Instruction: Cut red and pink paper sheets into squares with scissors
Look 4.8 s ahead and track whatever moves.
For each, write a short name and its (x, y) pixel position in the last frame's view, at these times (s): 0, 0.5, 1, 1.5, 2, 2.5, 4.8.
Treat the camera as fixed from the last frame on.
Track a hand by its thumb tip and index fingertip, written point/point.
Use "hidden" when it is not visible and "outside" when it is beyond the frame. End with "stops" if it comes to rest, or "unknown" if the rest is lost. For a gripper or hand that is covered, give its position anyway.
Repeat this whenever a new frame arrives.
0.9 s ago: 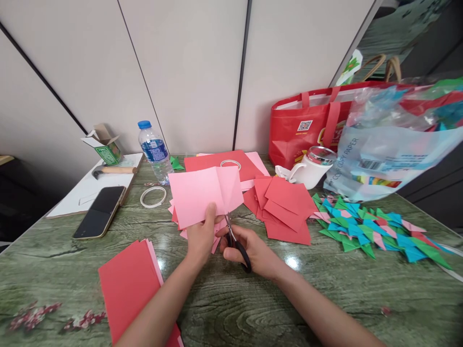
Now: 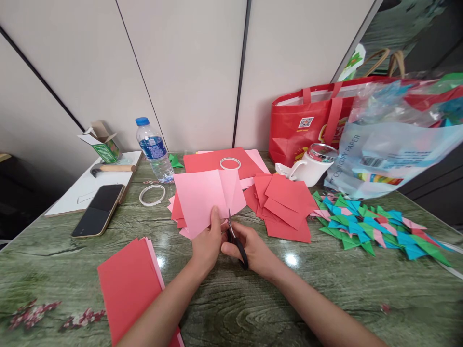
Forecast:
left hand: (217, 209)/(219, 215) (215, 208)/(213, 208) (217, 212)/(212, 208) (215, 209)/(213, 208) (215, 208)/(214, 209) (214, 208)/(215, 211) (219, 209)/(215, 207)

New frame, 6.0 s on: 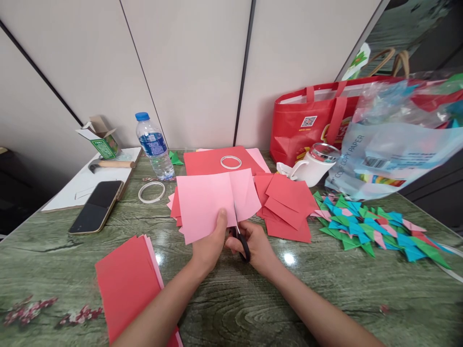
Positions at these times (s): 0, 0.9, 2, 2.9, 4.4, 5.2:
black-handled scissors: (238, 232) (242, 230) (242, 229) (236, 232) (254, 221) (232, 236)
pink paper sheet: (217, 202) hidden (221, 203) (203, 202) (231, 199) (210, 193)
right hand: (223, 242)/(231, 238) (226, 240)/(227, 230) (225, 238)/(231, 238) (225, 251)/(226, 241) (247, 213)/(249, 212) (222, 250)/(219, 241)

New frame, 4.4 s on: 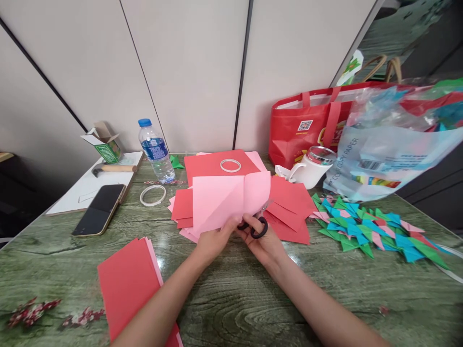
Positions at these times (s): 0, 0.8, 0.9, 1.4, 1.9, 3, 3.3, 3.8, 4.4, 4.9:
black-handled scissors: (253, 223) (232, 237) (233, 235) (234, 233) stops
pink paper sheet: (230, 200) (210, 195) (212, 196) (214, 197) (215, 198) (215, 196) (215, 197) stops
left hand: (236, 218)/(233, 208) (218, 205)/(220, 206) (220, 207)/(222, 209) (223, 208)/(224, 211) (223, 207)/(221, 207) (222, 208)/(221, 209) (222, 208)/(223, 210) (225, 209)/(223, 211) stops
right hand: (246, 215)/(248, 214) (221, 250)/(219, 242) (222, 249)/(220, 241) (223, 248)/(222, 240) (223, 250)/(223, 239) (222, 244)/(224, 241) (221, 245)/(224, 241) (222, 250)/(225, 233) (224, 247)/(225, 234) (223, 243)/(226, 235)

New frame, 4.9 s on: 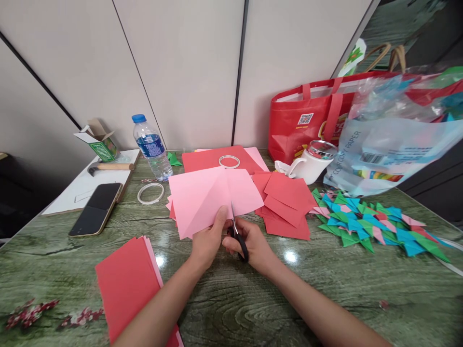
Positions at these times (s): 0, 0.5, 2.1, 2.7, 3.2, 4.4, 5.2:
black-handled scissors: (236, 230) (236, 229) (239, 227) (239, 227) (237, 227) (289, 211) (268, 211)
pink paper sheet: (216, 197) (215, 196) (221, 199) (222, 199) hidden (201, 187) (232, 193)
right hand: (221, 242)/(224, 233) (221, 239)/(225, 234) (224, 239)/(229, 232) (224, 237)/(227, 232) (223, 243)/(226, 230) (278, 197)/(280, 199) (248, 210)/(256, 203)

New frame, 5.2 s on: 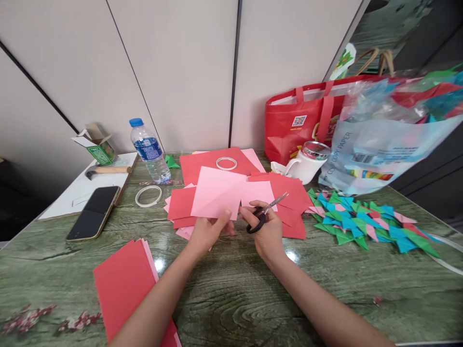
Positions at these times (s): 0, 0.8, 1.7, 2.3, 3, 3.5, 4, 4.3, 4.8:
black-handled scissors: (263, 211) (285, 207) (275, 207) (265, 209) (269, 208) (269, 204) (266, 206) (273, 205) (229, 237)
pink paper sheet: (228, 195) (265, 192) (255, 195) stops
folded red paper sheet: (182, 203) (182, 203) (186, 199) (223, 202) (234, 203) (237, 196) (224, 201) (226, 200) (195, 187)
left hand: (227, 210)/(232, 211) (208, 211)/(188, 188) (201, 202)/(172, 183) (220, 209)/(214, 184) (194, 197)/(215, 184) (211, 202)/(224, 196) (219, 208)/(225, 193) (217, 204)/(212, 192) (201, 194)/(192, 179)
right hand: (244, 210)/(252, 204) (275, 197)/(284, 193) (263, 199)/(264, 201) (245, 211)/(257, 188) (248, 208)/(258, 201) (256, 202)/(258, 197) (250, 206)/(257, 200) (258, 202)/(267, 197) (220, 253)/(213, 237)

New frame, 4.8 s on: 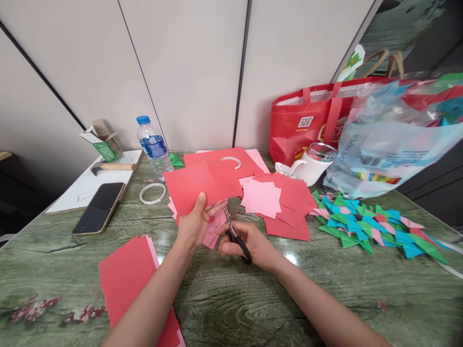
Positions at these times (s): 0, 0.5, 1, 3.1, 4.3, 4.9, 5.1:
black-handled scissors: (234, 235) (237, 231) (238, 229) (237, 229) (240, 227) stops
folded red paper sheet: (203, 184) (213, 189) (215, 190) (213, 192) (219, 197) stops
left hand: (207, 192)/(198, 177) (215, 201)/(216, 194) (218, 204)/(219, 200) (217, 205)/(215, 202) (223, 206)/(220, 204) stops
right hand: (225, 251)/(218, 234) (227, 243)/(221, 230) (229, 240)/(223, 228) (224, 236)/(227, 238) (225, 235)/(223, 227) (226, 234)/(225, 229) (226, 234)/(226, 230)

